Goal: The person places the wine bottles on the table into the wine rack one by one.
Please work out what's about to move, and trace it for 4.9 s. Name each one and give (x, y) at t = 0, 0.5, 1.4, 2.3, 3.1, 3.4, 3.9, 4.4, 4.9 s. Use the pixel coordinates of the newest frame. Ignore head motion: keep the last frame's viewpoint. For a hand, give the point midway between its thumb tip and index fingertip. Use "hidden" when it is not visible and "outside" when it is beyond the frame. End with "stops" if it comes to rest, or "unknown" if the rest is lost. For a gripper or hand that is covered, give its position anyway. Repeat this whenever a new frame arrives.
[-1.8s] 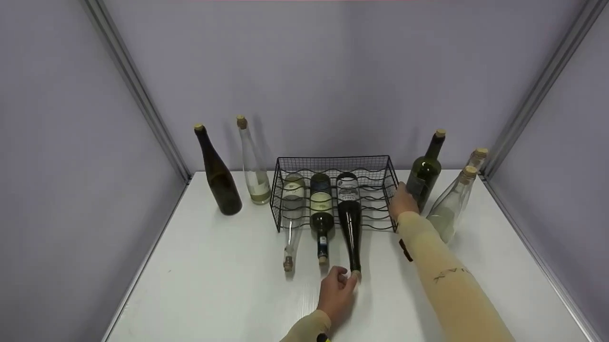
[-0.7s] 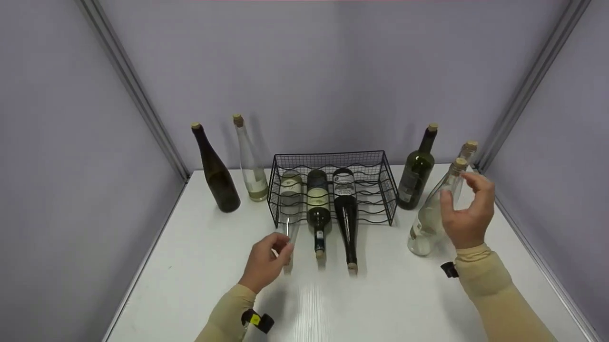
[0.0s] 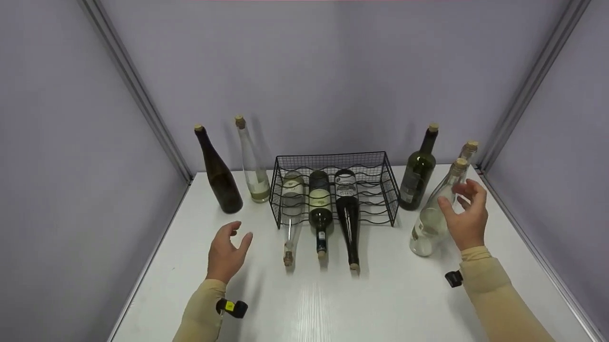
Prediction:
clear glass wine bottle with cork and pale label: (437, 211) (437, 211) (432, 215) (412, 221) (412, 221) (409, 220) (408, 213) (387, 216) (357, 228)
left hand: (245, 228) (240, 232) (245, 235) (250, 235) (253, 236) (254, 236) (263, 229) (289, 223) (316, 221)
right hand: (452, 188) (438, 200) (424, 212) (403, 220) (400, 233) (399, 231) (404, 225) (389, 227) (374, 236)

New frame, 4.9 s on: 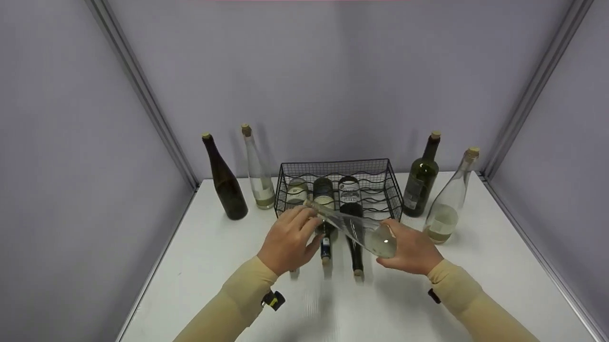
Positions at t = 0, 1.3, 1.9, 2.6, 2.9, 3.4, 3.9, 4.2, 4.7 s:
clear glass wine bottle with cork and pale label: (361, 231) (350, 263) (351, 263) (361, 260) (367, 261) (369, 263) (372, 266) (374, 266) (377, 261)
left hand: (320, 226) (331, 270) (332, 273) (339, 277) (346, 282) (357, 288) (370, 285) (376, 280) (381, 272)
right hand: (378, 242) (362, 263) (361, 264) (383, 209) (397, 195) (399, 197) stops

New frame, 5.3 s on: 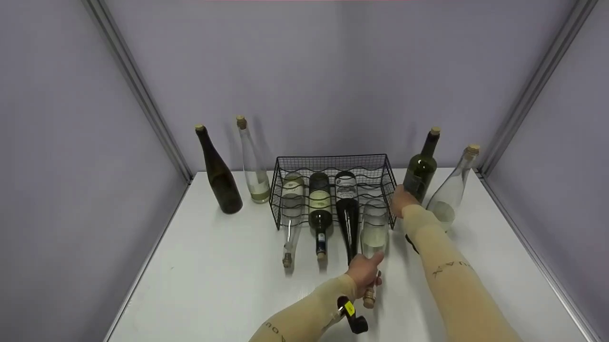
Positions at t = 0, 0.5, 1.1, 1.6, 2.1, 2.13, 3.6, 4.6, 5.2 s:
clear glass wine bottle with cork and pale label: (373, 247) (379, 237) (379, 227) (379, 219) (376, 214) stops
left hand: (378, 255) (380, 246) (381, 235) (380, 234) (381, 233) (381, 233) (388, 258) stops

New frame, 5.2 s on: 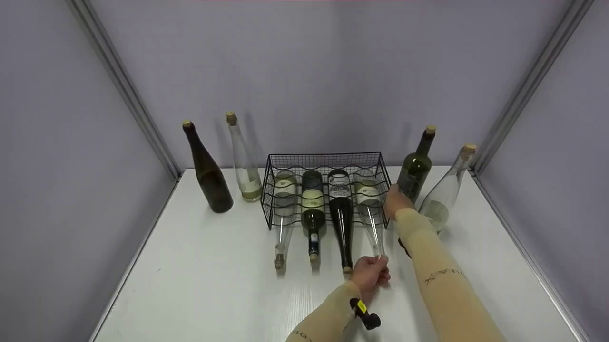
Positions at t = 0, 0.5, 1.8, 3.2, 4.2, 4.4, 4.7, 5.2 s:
left hand: (383, 260) (381, 260) (381, 281) (222, 239) (217, 244) (219, 244) (222, 246) (225, 248)
right hand: (391, 195) (391, 194) (390, 196) (462, 191) (436, 200) (435, 201) (433, 205) (432, 210)

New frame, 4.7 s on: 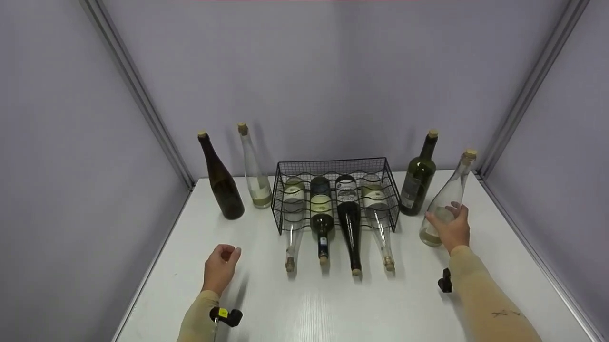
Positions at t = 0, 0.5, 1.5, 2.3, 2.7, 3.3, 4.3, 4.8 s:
clear glass wine bottle with cork and white-and-gold label: (447, 199) (447, 205) (448, 201) (431, 189) (393, 193) (350, 235) (337, 269) (338, 265)
left hand: (236, 250) (239, 252) (241, 252) (257, 244) (273, 240) (304, 240) (320, 277) (320, 273)
right hand: (439, 207) (438, 212) (438, 222) (431, 215) (409, 219) (382, 240) (363, 264) (361, 262)

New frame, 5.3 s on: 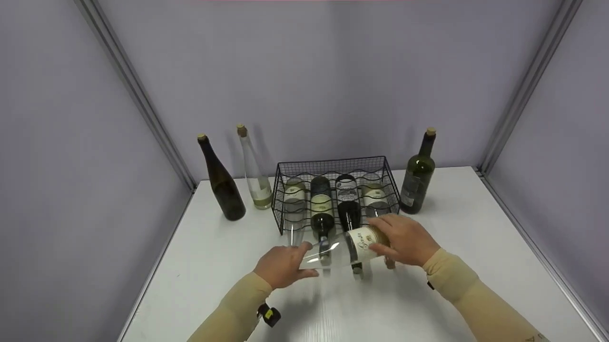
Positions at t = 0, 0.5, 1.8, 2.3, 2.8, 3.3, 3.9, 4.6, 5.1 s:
clear glass wine bottle with cork and white-and-gold label: (337, 250) (325, 220) (289, 185) (290, 187) (290, 190) (287, 198) stops
left hand: (313, 261) (304, 239) (292, 198) (292, 200) (291, 204) (288, 206) (291, 209) (286, 230) (283, 230)
right hand: (367, 234) (392, 192) stops

